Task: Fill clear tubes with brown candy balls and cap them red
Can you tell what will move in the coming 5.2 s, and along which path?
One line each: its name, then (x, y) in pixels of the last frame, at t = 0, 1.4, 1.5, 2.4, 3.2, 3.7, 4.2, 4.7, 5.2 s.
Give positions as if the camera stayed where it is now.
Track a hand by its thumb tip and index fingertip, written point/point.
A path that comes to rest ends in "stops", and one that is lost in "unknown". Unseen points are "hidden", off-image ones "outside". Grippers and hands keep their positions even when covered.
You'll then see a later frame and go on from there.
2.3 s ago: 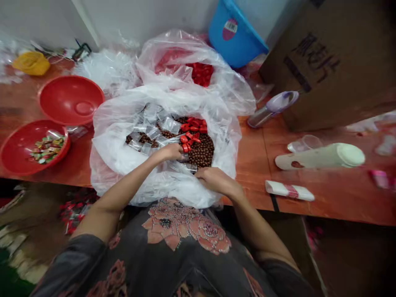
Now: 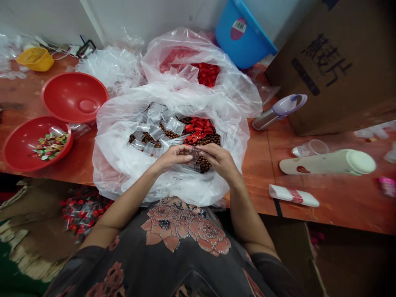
clear plastic tube: (194, 153) (194, 154) (195, 154) (189, 156) (184, 163) (190, 164) (189, 168) (189, 164) (186, 168)
red plastic cap: hidden (204, 141) (203, 142) (195, 149) (185, 152) (189, 153) (189, 155) (190, 154) (187, 158)
left hand: (194, 159)/(194, 152) (193, 159)/(195, 152) (193, 159)/(196, 152) (192, 160)/(194, 154) (190, 160)/(189, 159) (185, 148)/(195, 162) (196, 155)/(191, 167) (186, 151)/(195, 154) (187, 147)/(195, 149)
right hand: (201, 153)/(193, 147) (204, 147)/(201, 142) (202, 148)/(200, 142) (196, 156)/(194, 146) (205, 151)/(210, 138) (185, 169)/(191, 150) (189, 176)/(193, 139) (184, 174)/(190, 149) (179, 172)/(186, 156)

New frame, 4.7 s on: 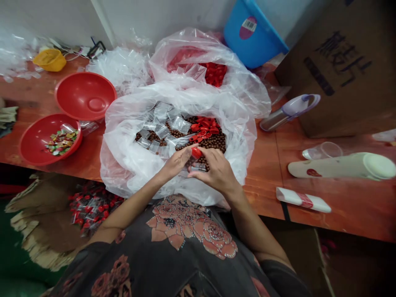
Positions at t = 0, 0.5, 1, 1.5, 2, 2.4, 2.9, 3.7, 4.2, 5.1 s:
clear plastic tube: (194, 163) (191, 166) (131, 159) hidden hidden hidden hidden hidden hidden hidden
red plastic cap: (196, 153) (193, 157) (133, 151) hidden hidden hidden hidden hidden hidden hidden
clear plastic tube: hidden hidden hidden hidden (197, 163) (186, 161) (195, 156) (204, 154) (200, 142) (198, 148)
red plastic cap: hidden hidden hidden hidden hidden hidden (223, 141) (224, 150) (226, 146) (219, 144)
clear plastic tube: hidden hidden hidden hidden (204, 162) (206, 132) (204, 137) (204, 137) hidden hidden
left hand: (193, 149)/(201, 153) (193, 146)/(201, 148) (129, 146)/(139, 146) (143, 148)/(144, 147) (195, 165)/(197, 163) (185, 162)/(186, 163) (198, 158)/(195, 159) (206, 157)/(204, 152) (200, 148)/(198, 141) (199, 150)/(201, 142)
right hand: (189, 172)/(196, 148) (184, 170)/(191, 155) (206, 158)/(206, 145) (200, 169)/(195, 162) (204, 167)/(198, 159) (206, 148)/(202, 136) (221, 146)/(220, 141) (227, 153)/(226, 152) (219, 151)/(226, 135) (215, 145)/(213, 142)

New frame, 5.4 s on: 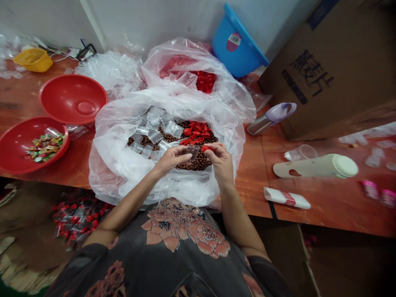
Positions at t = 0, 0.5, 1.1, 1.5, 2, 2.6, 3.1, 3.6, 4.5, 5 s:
clear plastic tube: (192, 152) (190, 156) (191, 159) (192, 161) (187, 167) (184, 166) (187, 167) (182, 174) (185, 171) (180, 178)
red plastic cap: (205, 148) (196, 151) (196, 154) (194, 152) (188, 157) (188, 155) (188, 158) (182, 166) (185, 161) (179, 170)
left hand: (193, 156)/(196, 149) (192, 161)/(196, 154) (190, 164)/(196, 157) (190, 155)/(193, 156) (187, 148)/(196, 151) (183, 145)/(196, 151) (188, 147)/(193, 163) (184, 155)/(190, 164) (181, 154)/(186, 150) (179, 161)/(184, 158)
right hand: (204, 149)/(204, 145) (201, 153)/(198, 148) (200, 158)/(194, 151) (186, 169)/(191, 148) (183, 173)/(185, 156) (193, 159)/(195, 148) (180, 174)/(185, 153) (179, 181)/(180, 160) (178, 176)/(182, 160) (171, 188)/(177, 167)

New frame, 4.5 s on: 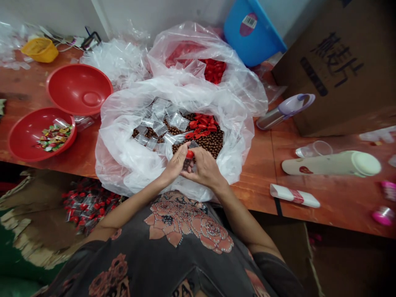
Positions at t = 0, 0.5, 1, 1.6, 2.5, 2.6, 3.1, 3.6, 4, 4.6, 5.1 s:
clear plastic tube: (189, 164) (184, 171) hidden hidden hidden hidden hidden hidden hidden hidden hidden
red plastic cap: (190, 154) (184, 163) hidden hidden hidden hidden hidden hidden hidden hidden hidden
clear plastic tube: (194, 145) (194, 145) (194, 145) (193, 150) (203, 151) (204, 150) (197, 144) (192, 142) (188, 140) (194, 148) (195, 150)
red plastic cap: hidden hidden hidden hidden hidden hidden hidden hidden (200, 137) (204, 144) (215, 142)
left hand: (186, 146)/(192, 143) (184, 153)/(188, 151) unknown
right hand: (182, 169)/(187, 152) (175, 180)/(181, 160) (201, 146)/(198, 144) (192, 155)/(191, 151) (212, 138)/(203, 131) (213, 138)/(203, 131) (212, 137)/(204, 131) (202, 141)/(199, 136) (205, 139)/(202, 132) (197, 152)/(195, 143) (207, 148)/(207, 137)

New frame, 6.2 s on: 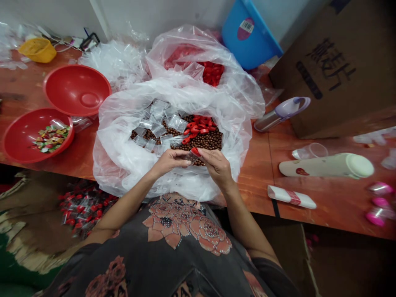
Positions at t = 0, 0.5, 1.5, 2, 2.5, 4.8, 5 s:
clear plastic tube: (191, 157) (189, 160) (189, 163) (185, 165) hidden hidden hidden
red plastic cap: (196, 152) (194, 151) (192, 153) (186, 155) hidden hidden hidden
left hand: (191, 164)/(195, 155) (191, 148)/(196, 153) (184, 140)/(200, 154) (185, 146)/(193, 152) unknown
right hand: (203, 158)/(195, 151) (187, 167)/(193, 147) (185, 169)/(191, 145) (181, 172)/(184, 146) (195, 147)/(188, 143) (219, 149)/(223, 133) (224, 145)/(228, 133)

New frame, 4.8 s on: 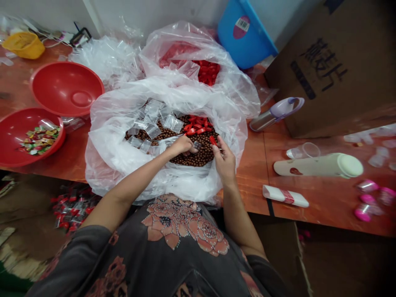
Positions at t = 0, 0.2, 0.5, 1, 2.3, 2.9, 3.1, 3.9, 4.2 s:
clear plastic tube: (196, 147) (197, 144) (199, 142) (193, 144) (189, 150) (190, 151) (191, 152) (183, 163) (182, 164)
red plastic cap: (213, 141) (218, 139) (222, 144) (212, 137) (194, 145) (195, 146) (196, 148) (186, 154) (183, 155)
left hand: (198, 152)/(194, 152) (204, 147)/(202, 146) (201, 146)/(201, 140) (193, 149)/(196, 143) (188, 155)/(190, 148) (189, 157)/(192, 150) (189, 159)/(191, 151) (186, 144)/(191, 147) (185, 146)/(192, 145)
right hand: (214, 150)/(219, 134) (219, 145)/(224, 134) (221, 144)/(225, 134) (216, 139)/(222, 140) (199, 151)/(194, 143) (198, 150)/(194, 142) (201, 148)/(195, 145) (178, 169)/(182, 153) (176, 170)/(183, 158)

